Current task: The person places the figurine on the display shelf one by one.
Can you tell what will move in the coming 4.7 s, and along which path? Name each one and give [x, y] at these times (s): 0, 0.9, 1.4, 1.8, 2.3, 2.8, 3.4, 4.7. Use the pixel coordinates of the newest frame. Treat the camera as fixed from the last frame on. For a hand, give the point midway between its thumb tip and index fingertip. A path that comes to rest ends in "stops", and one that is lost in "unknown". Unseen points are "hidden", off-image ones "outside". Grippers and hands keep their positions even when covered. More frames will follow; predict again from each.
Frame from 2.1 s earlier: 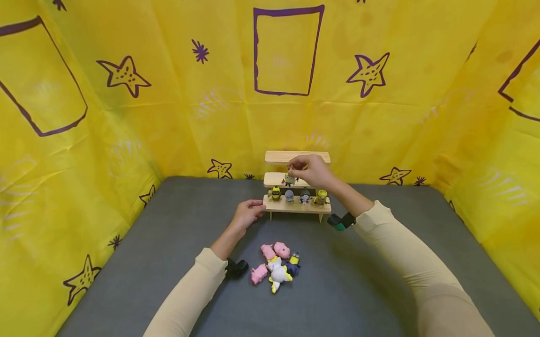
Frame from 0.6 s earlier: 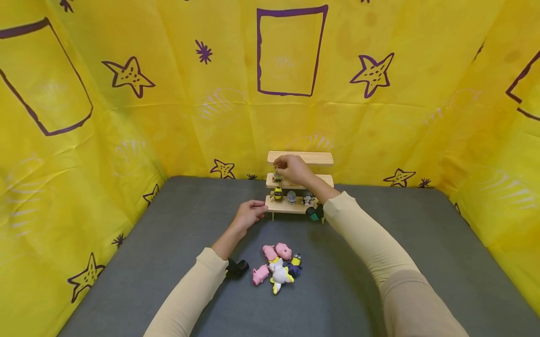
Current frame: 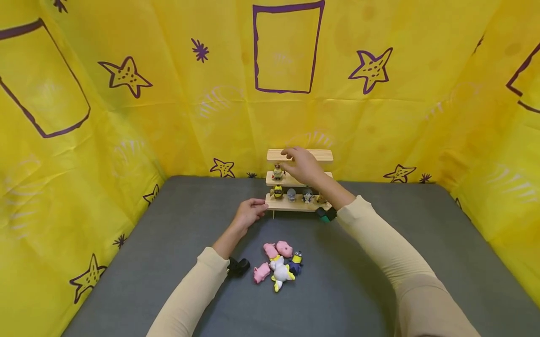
yellow and navy figurine: [295, 263] [295, 263] [295, 263] [295, 263] [294, 264] [293, 264] [293, 262] [300, 248]
right hand: [277, 161] [287, 221] [291, 242] [293, 258] [293, 261] [292, 262] [291, 260] [298, 245]

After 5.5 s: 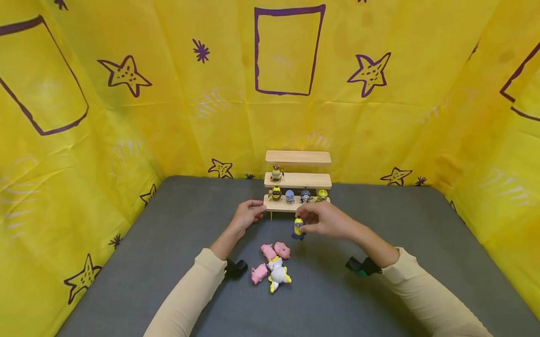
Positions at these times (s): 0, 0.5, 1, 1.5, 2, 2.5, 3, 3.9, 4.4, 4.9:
yellow and navy figurine: [298, 228] [299, 209] [299, 190] [298, 177] [294, 169] [293, 173] stops
right hand: [295, 227] [295, 209] [296, 188] [295, 174] [290, 166] [290, 170] [290, 172] [292, 164] [290, 195] [278, 252]

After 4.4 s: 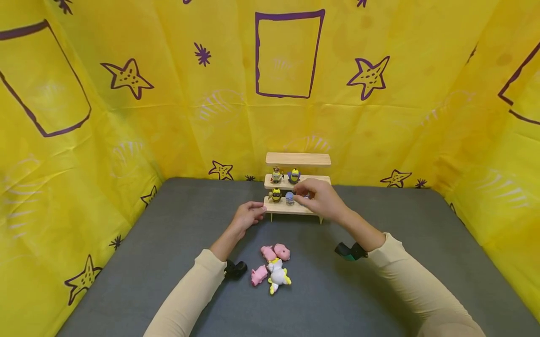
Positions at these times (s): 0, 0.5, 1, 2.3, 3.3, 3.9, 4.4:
white and yellow big-eared figurine: [278, 275] [278, 275] [277, 277] [270, 279] [277, 271] [278, 266] [288, 241]
right hand: [290, 196] [278, 254] [276, 288] [271, 287] [276, 272] [278, 265] [289, 240]

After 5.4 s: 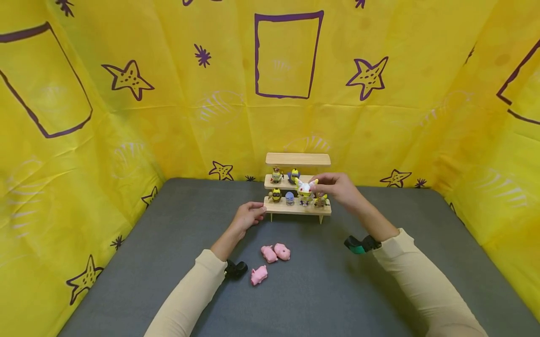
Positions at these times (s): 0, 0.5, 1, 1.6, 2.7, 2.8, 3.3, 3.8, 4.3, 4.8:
white and yellow big-eared figurine: [305, 190] [313, 174] stops
right hand: [308, 186] [317, 172] [321, 165] [318, 167] [318, 168] [319, 168] [325, 164] [336, 168] [309, 195] [286, 244]

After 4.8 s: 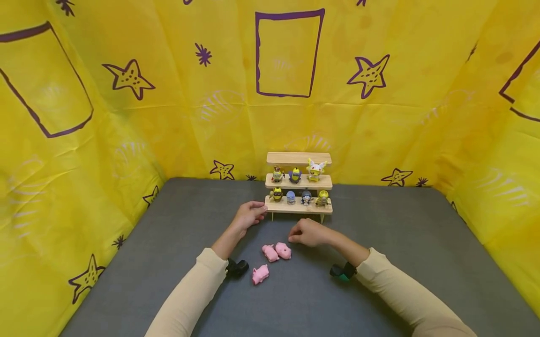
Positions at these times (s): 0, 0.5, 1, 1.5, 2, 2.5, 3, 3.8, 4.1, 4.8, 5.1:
pink pig figurine: [284, 251] [280, 254] [276, 260] [273, 264] [275, 267] [281, 272] [282, 270] [284, 264] [283, 245] [290, 191] [291, 178]
right hand: [287, 243] [281, 252] [273, 256] [266, 265] [270, 271] [274, 279] [278, 277] [278, 267] [278, 249] [283, 195] [285, 181]

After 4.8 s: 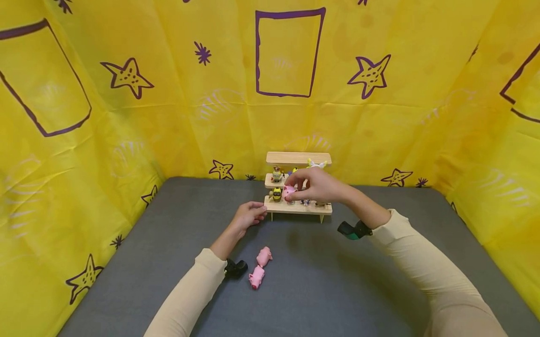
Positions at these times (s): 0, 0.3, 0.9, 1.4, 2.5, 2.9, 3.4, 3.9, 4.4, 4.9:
pink pig figurine: [289, 192] [291, 178] [288, 155] [282, 150] stops
right hand: [283, 196] [285, 181] [282, 156] [276, 152] [268, 166] [267, 218] [262, 261] [258, 253] [264, 253] [261, 249]

